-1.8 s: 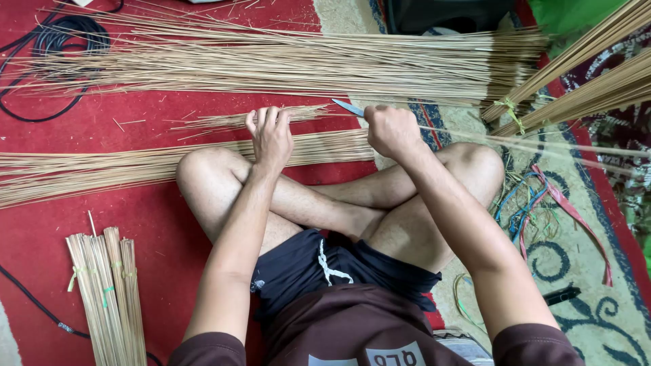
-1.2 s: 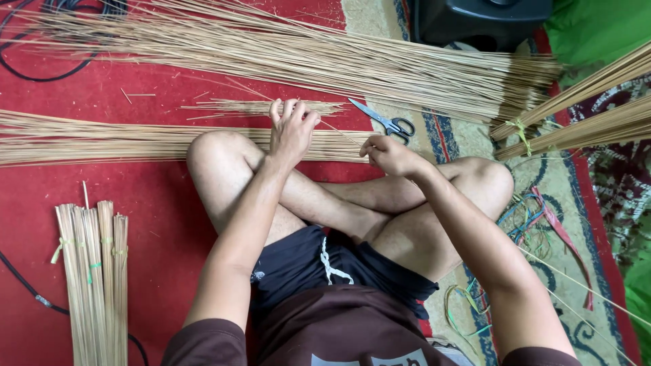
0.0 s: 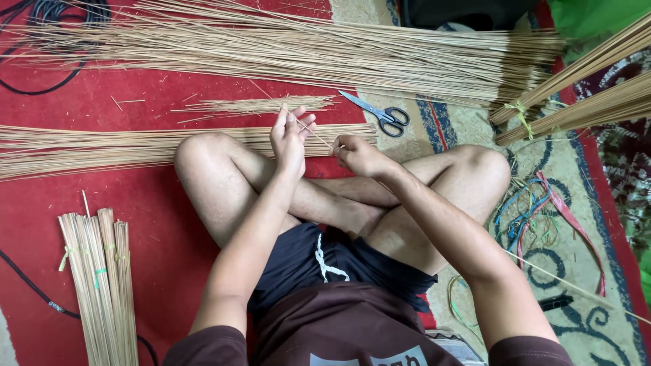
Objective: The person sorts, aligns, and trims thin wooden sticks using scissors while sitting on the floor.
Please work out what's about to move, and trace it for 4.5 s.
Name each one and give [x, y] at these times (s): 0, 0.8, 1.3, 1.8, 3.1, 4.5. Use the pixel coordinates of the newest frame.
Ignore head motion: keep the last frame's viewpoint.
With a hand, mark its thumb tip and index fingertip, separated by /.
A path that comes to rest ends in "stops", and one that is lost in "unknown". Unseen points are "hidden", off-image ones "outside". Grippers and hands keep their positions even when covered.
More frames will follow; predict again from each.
black-handled scissors: [376, 112] [374, 114] [370, 100] [332, 102] [321, 117] [369, 106]
pair of long thin sticks: [402, 187] [377, 191] [374, 190] [373, 191] [372, 193] [360, 169]
left hand: [290, 117]/[284, 105] [293, 121]/[294, 117] [302, 121]/[301, 118] [306, 120]/[302, 115] [308, 135]/[304, 133] [270, 93]/[268, 89]
right hand: [336, 150]/[330, 156] [387, 132]/[393, 117] [383, 122]/[392, 106] [341, 117]/[359, 104] [331, 131]/[348, 116] [328, 138]/[323, 151]

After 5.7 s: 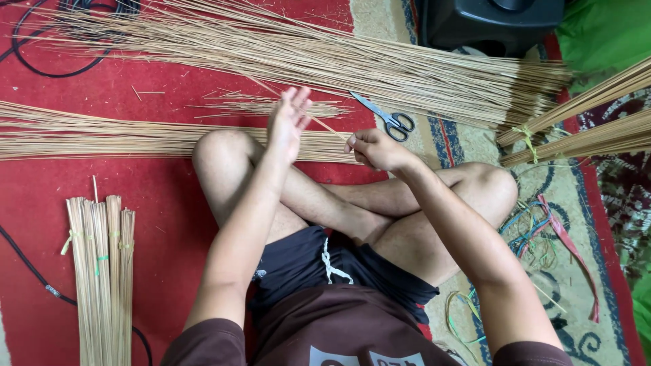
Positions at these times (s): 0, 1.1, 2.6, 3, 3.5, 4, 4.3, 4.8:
black-handled scissors: [384, 116] [384, 116] [384, 116] [384, 116] [384, 116] [385, 114] [388, 116] [398, 128]
pair of long thin sticks: [371, 149] [280, 97] [242, 132] hidden hidden hidden hidden hidden
left hand: [283, 93]/[295, 88] [290, 91]/[306, 121] [312, 143]/[308, 143] [312, 144]/[307, 141] [312, 144]/[307, 139] [319, 145]/[315, 144] [338, 132]/[337, 124] [354, 117]/[353, 107]
right hand: [351, 138]/[352, 153] [370, 129]/[373, 140] [392, 152]/[388, 151] [393, 152]/[388, 150] [399, 138]/[400, 136] [383, 125]/[388, 116] [392, 126]/[396, 120] [403, 135]/[406, 130]

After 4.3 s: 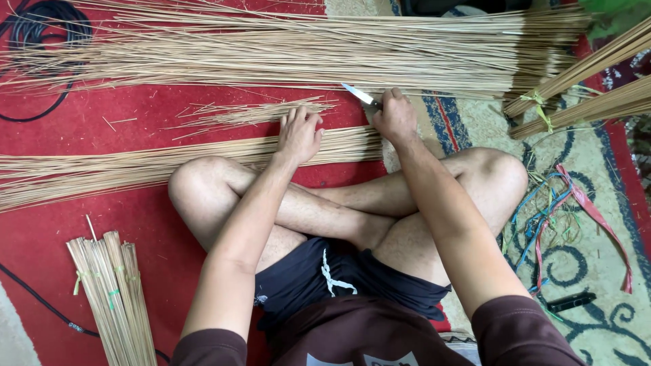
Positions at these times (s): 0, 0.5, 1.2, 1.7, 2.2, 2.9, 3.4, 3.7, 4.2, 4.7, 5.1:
black-handled scissors: [374, 104] [387, 116] stops
small bunch of short stick offcuts: [256, 114] [256, 114] [270, 112] [261, 113] [264, 114] [269, 104] [273, 95] [270, 112] stops
left hand: [321, 133]/[319, 124] [337, 112]/[335, 100] [284, 134]/[277, 138] [277, 133]/[273, 140] [270, 133]/[267, 138] [279, 139]/[269, 140] [286, 130]/[274, 119] [287, 135]/[275, 124] [237, 121]/[233, 100] [244, 120]/[240, 99] [247, 121]/[242, 98]
right hand: [380, 114]/[384, 107] [393, 123]/[396, 116] [319, 123]/[318, 102] [277, 125]/[267, 88] [280, 119]/[276, 106] [291, 110]/[291, 105] [286, 107]/[285, 97] [287, 123]/[289, 108] [301, 125]/[300, 96] [308, 126]/[305, 100] [301, 133]/[302, 100]

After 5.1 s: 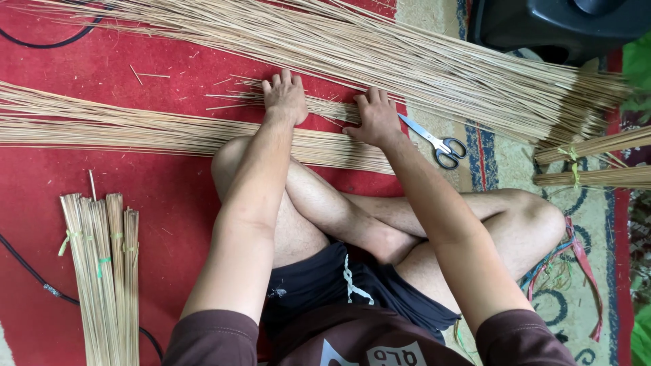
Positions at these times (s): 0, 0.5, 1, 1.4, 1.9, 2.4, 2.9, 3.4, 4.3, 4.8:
single long thin stick: hidden hidden hidden hidden hidden hidden [303, 69] [277, 81] [277, 99] [261, 97]
left hand: [296, 108]/[294, 83] [297, 107]/[296, 83] [289, 94]/[291, 69] [294, 106]/[298, 89] [304, 104]/[309, 87] [314, 104]/[317, 85] [336, 96]/[345, 86] [329, 108]/[339, 103] [388, 134]/[386, 132] [372, 128]/[369, 128]
right hand: [347, 133]/[357, 100] [369, 123]/[369, 98] [360, 128]/[368, 101] [358, 129]/[362, 104] [364, 111]/[370, 99] [367, 110]/[367, 95] [397, 103]/[393, 102] [435, 137]/[435, 132] [416, 144]/[416, 141] [421, 143]/[419, 143]

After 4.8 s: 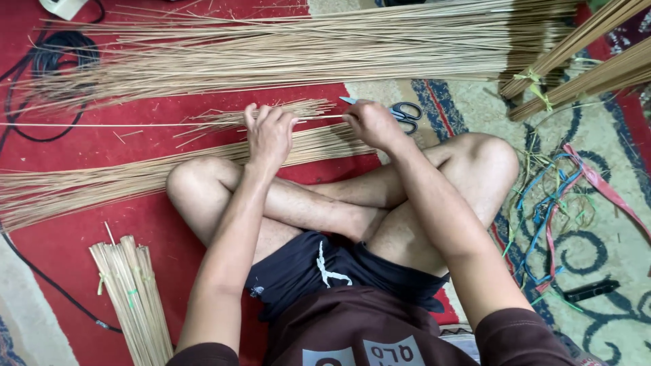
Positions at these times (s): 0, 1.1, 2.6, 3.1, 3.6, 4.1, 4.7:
single long thin stick: [178, 124] [171, 143] [182, 157] hidden hidden hidden hidden
left hand: [296, 119]/[295, 120] [285, 128]/[286, 125] [293, 140]/[294, 139] stops
right hand: [344, 118]/[346, 119] [365, 111]/[361, 107] [365, 127]/[364, 122] [371, 125]/[367, 122] [372, 121]/[368, 117] [375, 126]/[373, 116] [377, 123]/[374, 121]

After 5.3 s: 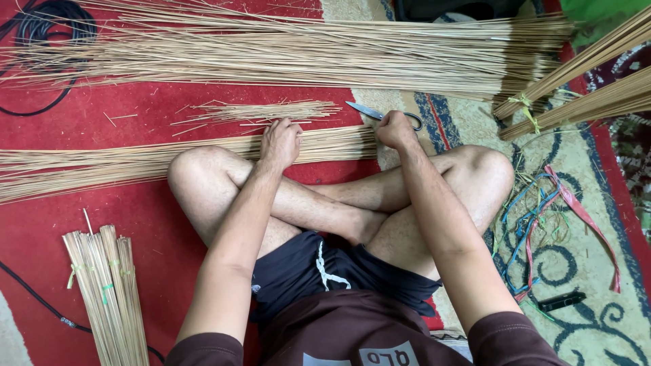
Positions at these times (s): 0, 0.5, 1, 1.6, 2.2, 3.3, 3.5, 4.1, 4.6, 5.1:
left hand: [301, 139]/[301, 135] [300, 138]/[301, 135] [301, 139]/[301, 135] [300, 139]/[301, 135] [301, 139]/[302, 136] [300, 140]/[302, 136] [300, 140]/[303, 136] [301, 140]/[303, 135] [301, 141]/[303, 136] [316, 151]/[318, 146]
right hand: [381, 133]/[377, 129] [380, 134]/[378, 128] [380, 137]/[378, 133] [380, 133]/[378, 130] [380, 133]/[379, 129] [380, 137]/[380, 134] [379, 141]/[376, 140] [382, 153]/[386, 153] [380, 157]/[382, 159] [379, 154]/[381, 155]

